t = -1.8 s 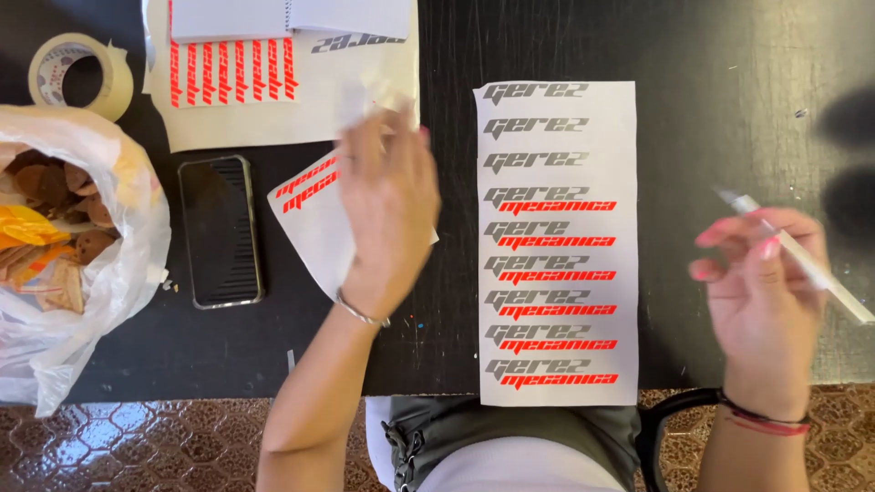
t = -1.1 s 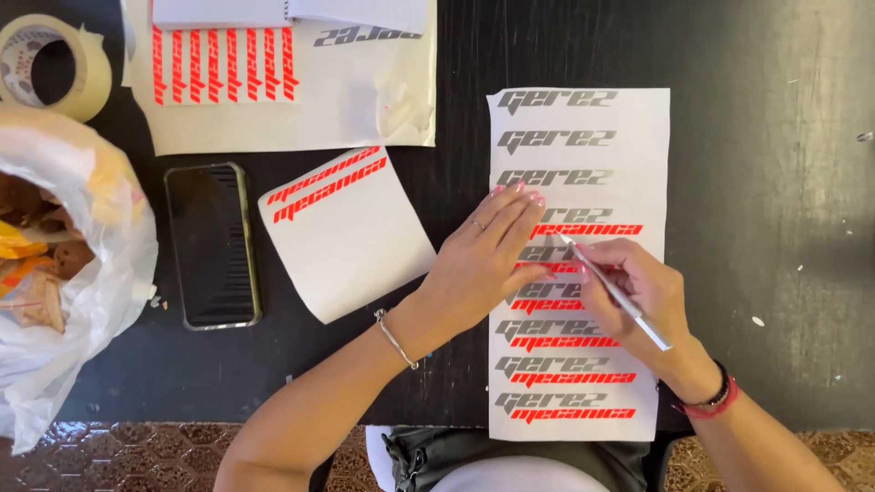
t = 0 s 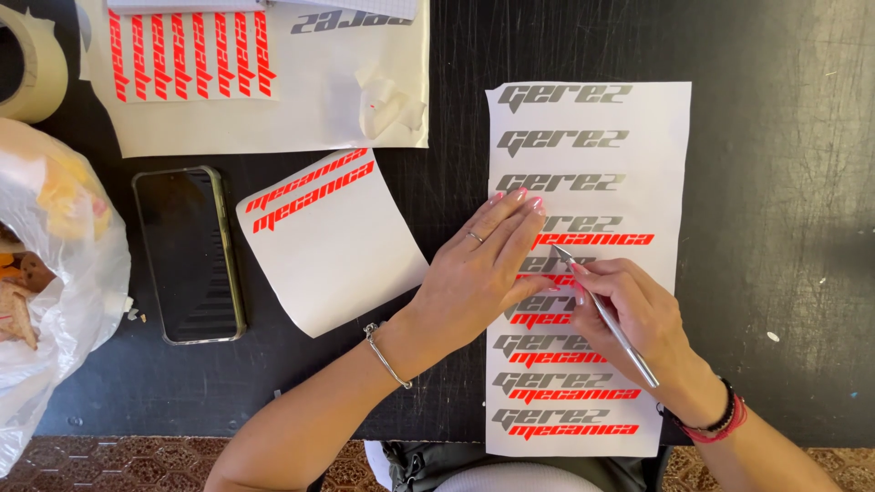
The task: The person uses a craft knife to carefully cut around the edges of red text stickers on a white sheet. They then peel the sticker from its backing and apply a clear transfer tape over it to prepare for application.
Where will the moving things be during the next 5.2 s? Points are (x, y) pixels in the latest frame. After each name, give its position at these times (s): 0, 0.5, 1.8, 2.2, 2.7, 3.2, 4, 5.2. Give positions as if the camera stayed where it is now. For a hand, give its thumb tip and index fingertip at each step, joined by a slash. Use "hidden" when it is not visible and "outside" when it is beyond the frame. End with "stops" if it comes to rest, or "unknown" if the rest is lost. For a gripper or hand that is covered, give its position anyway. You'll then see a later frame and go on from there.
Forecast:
silver craft knife: (608, 320) (609, 319) (643, 317) (640, 315) (646, 315) (624, 320) (643, 320) (667, 282)
left hand: (562, 280)/(545, 211) (564, 276)/(547, 213) (561, 276)/(572, 246) stops
right hand: (575, 284)/(576, 280) (575, 283)/(577, 283) (610, 289)/(609, 273) (610, 288)/(604, 280) (613, 288)/(604, 276) (607, 283)/(604, 283) (613, 289)/(608, 274) (618, 263)/(607, 256)

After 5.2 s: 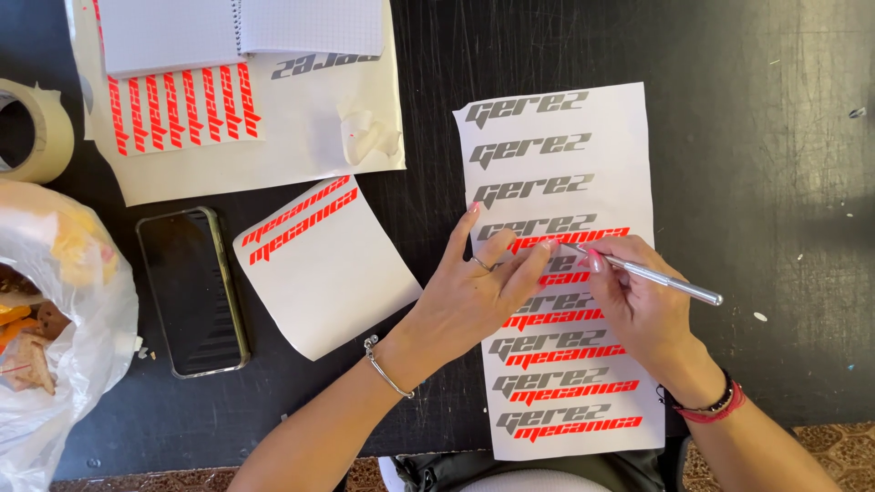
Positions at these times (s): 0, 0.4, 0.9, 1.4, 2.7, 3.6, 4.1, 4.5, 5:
silver craft knife: (645, 273) (650, 266) (656, 266) (655, 260) (652, 263) (691, 237) (692, 256) (637, 294) (641, 295)
left hand: (544, 277)/(545, 243) (541, 279)/(546, 244) (541, 279)/(546, 244) (541, 281)/(545, 244) (543, 282)/(544, 244) (547, 275)/(539, 258) (534, 278)/(530, 268) (527, 264)/(531, 269) (522, 261)/(529, 265)
right hand: (597, 260)/(587, 254) (601, 254)/(590, 250) (604, 255)/(596, 250) (604, 253)/(598, 244) (599, 256)/(593, 251) (637, 236)/(628, 238) (628, 242)/(624, 245) (589, 266)/(591, 262) (593, 268)/(595, 264)

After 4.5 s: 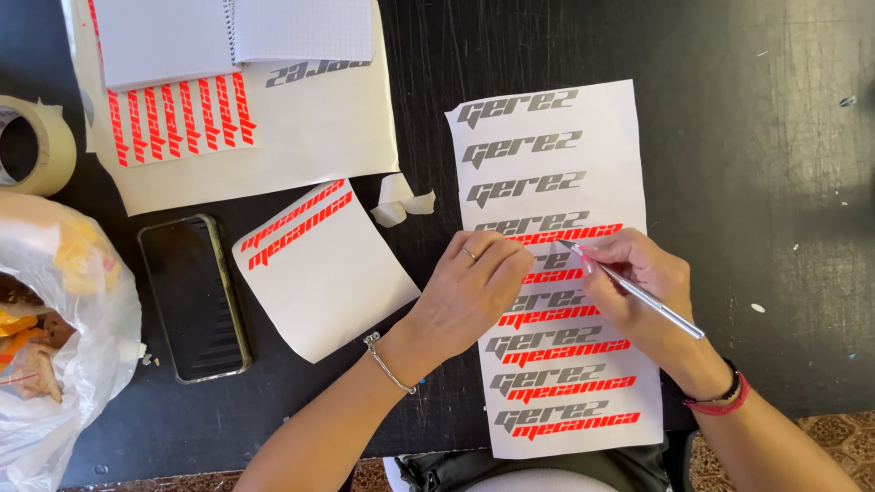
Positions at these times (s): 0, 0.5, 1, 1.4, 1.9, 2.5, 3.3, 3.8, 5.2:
silver craft knife: (633, 290) (638, 291) (635, 299) (608, 315) (607, 324) (782, 236) (800, 238) (795, 237) (651, 305)
strip of translucent transfer tape: (399, 202) (399, 202) (399, 202) (399, 202) (399, 202) (399, 202) (399, 202) (399, 202) (536, 327)
left hand: (522, 262)/(526, 267) (517, 259)/(524, 263) (507, 259)/(528, 256) (510, 273)/(536, 261) (523, 274)/(533, 273) (456, 226)/(448, 221) (368, 203)/(280, 229) (439, 224)/(399, 213) (576, 348)/(551, 315)
right hand: (585, 263)/(587, 259) (589, 265)/(590, 261) (578, 273)/(586, 270) (559, 290)/(568, 290) (555, 301)/(556, 300) (761, 210)/(764, 225) (781, 203)/(773, 211) (771, 206)/(768, 211) (612, 335)/(582, 279)

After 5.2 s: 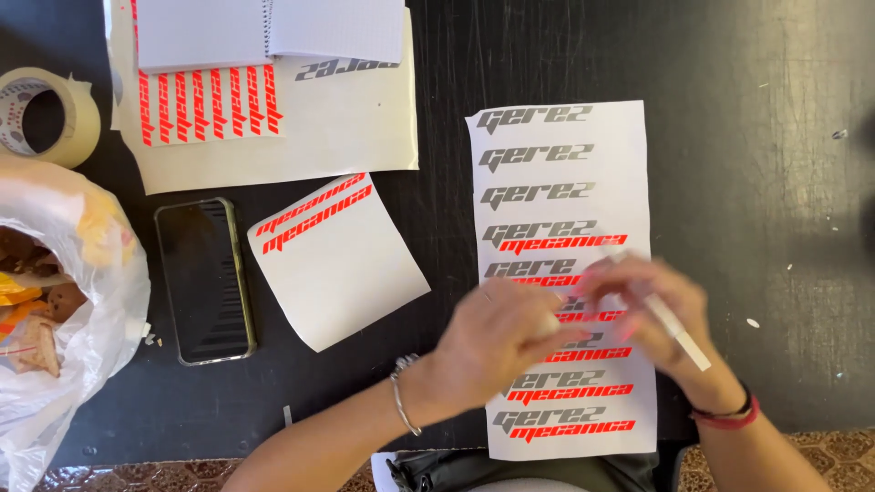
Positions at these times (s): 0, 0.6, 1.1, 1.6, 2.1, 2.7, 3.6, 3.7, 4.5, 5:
silver craft knife: (658, 309) (666, 297) (656, 302) (653, 304) (689, 291) (713, 260) (688, 288) (685, 288) (700, 303) (707, 287)
strip of translucent transfer tape: (547, 324) (567, 286) (571, 281) (565, 289) (591, 268) (578, 274) (562, 306) (558, 316) (564, 319) (569, 303)
left hand: (586, 345)/(563, 313) (566, 319)/(542, 254) (564, 307)/(557, 273) (562, 308)/(545, 303) (549, 305)/(534, 306) (510, 291)/(527, 266) (492, 323)/(543, 336) (501, 316)/(541, 332) (492, 298)/(535, 308) (493, 298)/(530, 317)
right hand: (620, 335)/(591, 283) (616, 281)/(615, 280) (604, 287)/(602, 282) (600, 285)/(599, 282) (659, 248)/(650, 258) (667, 258)/(675, 240) (626, 295)/(639, 282) (617, 294)/(632, 281) (638, 305)/(665, 294) (649, 290)/(672, 275)

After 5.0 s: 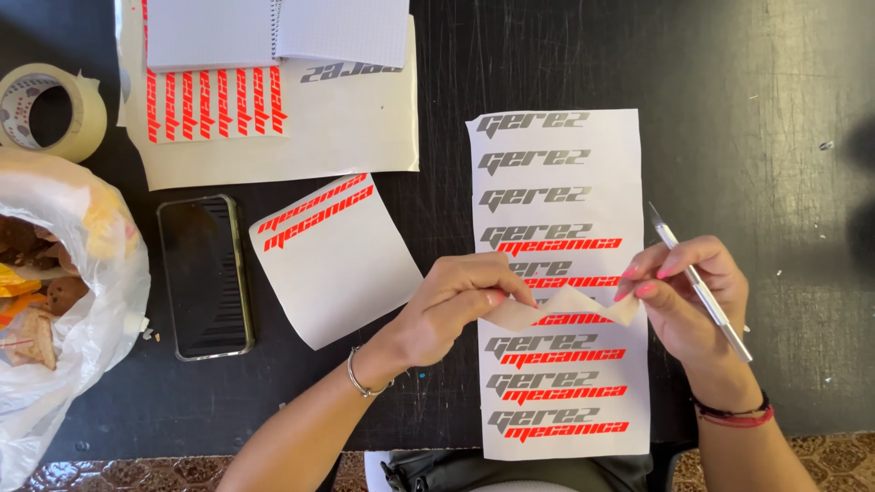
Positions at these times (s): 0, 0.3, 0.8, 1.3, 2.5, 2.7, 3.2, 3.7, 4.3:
silver craft knife: (700, 286) (681, 280) (655, 335) (577, 326) (563, 321) (714, 227) (696, 236) (676, 247) (676, 247)
strip of translucent transfer tape: (566, 302) (572, 294) (544, 284) (492, 307) (380, 362) (385, 364) (403, 372) (436, 370) (432, 373)
small white sheet with two red text stickers: (336, 258) (336, 258) (336, 258) (336, 258) (401, 302) stops
left hand: (492, 296)/(528, 314) (559, 337)/(537, 295) (535, 274)/(519, 294) (445, 319)/(455, 355) (380, 374)/(376, 385) (381, 375)/(380, 382) (400, 379)/(406, 380) (429, 393)/(414, 396) (407, 389)/(403, 382)
right hand: (644, 291)/(666, 276) (622, 283)/(646, 269) (595, 337)/(612, 326) (525, 326)/(535, 315) (585, 286)/(502, 254) (729, 248)/(693, 182) (674, 221)/(643, 189) (433, 386)/(430, 372) (480, 382)/(476, 376)

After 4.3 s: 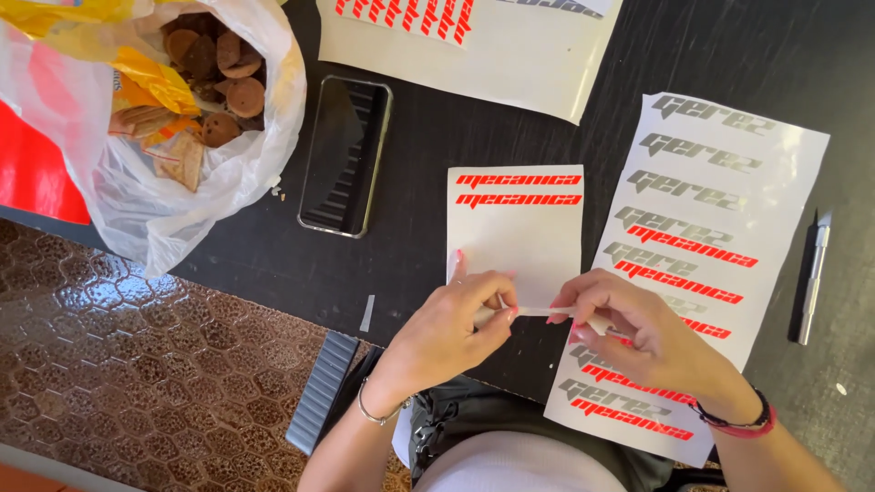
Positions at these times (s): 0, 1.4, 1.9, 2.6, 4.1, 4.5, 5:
strip of translucent transfer tape: (539, 312) (569, 348) (560, 337) (560, 336) (599, 340) (600, 335) (603, 349)
left hand: (514, 317)/(513, 309) (603, 399)/(572, 313) (559, 332)/(568, 303) (554, 308)/(569, 292) (572, 284)/(572, 295) (574, 280)/(564, 287) (625, 308)/(622, 300)
right hand: (579, 336)/(577, 329) (588, 362)/(575, 361) (621, 373)/(601, 372) (587, 372)/(584, 382) (603, 405)/(630, 415) (616, 418)/(638, 427) (669, 329)/(662, 327)

